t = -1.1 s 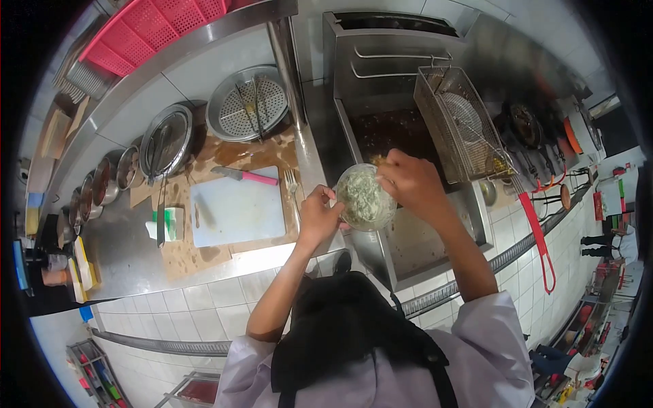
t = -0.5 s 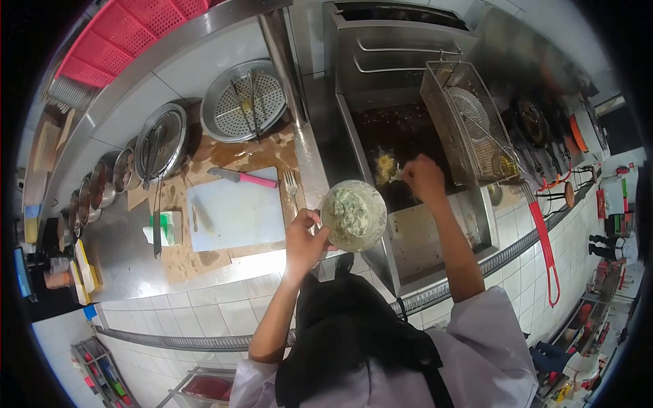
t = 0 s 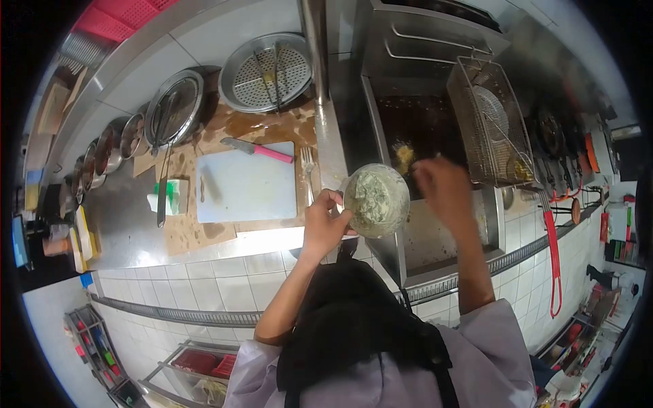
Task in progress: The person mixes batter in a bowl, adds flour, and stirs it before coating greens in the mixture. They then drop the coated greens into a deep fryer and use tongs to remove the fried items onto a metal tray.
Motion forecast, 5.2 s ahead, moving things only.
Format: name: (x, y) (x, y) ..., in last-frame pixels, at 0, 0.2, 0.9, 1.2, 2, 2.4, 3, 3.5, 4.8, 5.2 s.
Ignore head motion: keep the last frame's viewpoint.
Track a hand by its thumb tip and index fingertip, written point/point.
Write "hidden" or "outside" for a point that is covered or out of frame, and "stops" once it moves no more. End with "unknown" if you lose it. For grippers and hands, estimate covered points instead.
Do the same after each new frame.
clear bowl of battered greens: (375, 200) (386, 201) (389, 193) (392, 184) (378, 171) (388, 181) (388, 179) (387, 173) (392, 177) (385, 178)
batter-coated clump of greens: hidden hidden (401, 181) (403, 164) (424, 144) (438, 132) stops
batter-coated green leaf: hidden hidden hidden hidden hidden (388, 165) (414, 141) hidden hidden hidden
batter-coated green leaf: hidden hidden hidden hidden hidden hidden hidden (390, 155) (429, 137) (440, 117)
left hand: (350, 211)/(343, 203) (360, 210)/(352, 202) (364, 201)/(358, 194) (367, 192)/(360, 185) (354, 183)/(347, 176) (364, 188)/(358, 181) (362, 188)/(355, 181) (363, 184)/(355, 178) (367, 185)/(360, 179) (358, 189)/(351, 181)
right hand: (422, 173)/(420, 167) (386, 192)/(384, 189) (400, 180)/(403, 181) (399, 177)/(403, 175) (419, 141)/(420, 128) (394, 172)/(394, 171) (422, 145)/(422, 141) (394, 163)/(395, 164) (436, 134)/(432, 132) (448, 127)/(442, 108)

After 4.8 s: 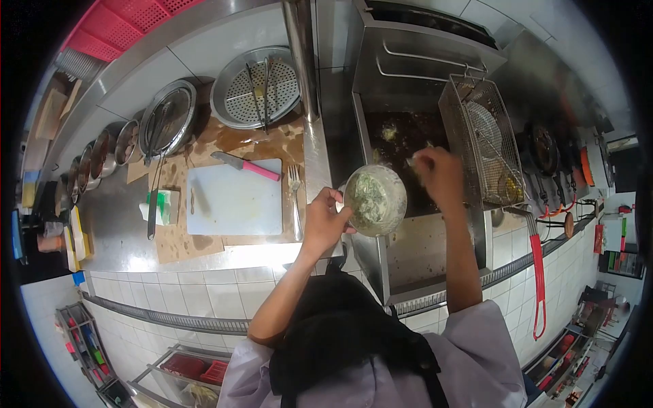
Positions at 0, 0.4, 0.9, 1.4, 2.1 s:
clear bowl of battered greens: (374, 200) (367, 201) (373, 207) (381, 216) (374, 207)
batter-coated green leaf: (412, 161) (427, 138) (435, 137) stops
batter-coated green leaf: hidden hidden hidden (369, 197) (413, 189)
left hand: (349, 208)/(342, 201) (340, 211)/(334, 203) (348, 216)/(342, 208) (353, 225)/(348, 216) (348, 215)/(341, 208)
right hand: (421, 158)/(417, 155) (435, 148)/(430, 129) (414, 188)/(415, 176) (374, 221)/(373, 215) (423, 191)/(424, 187)

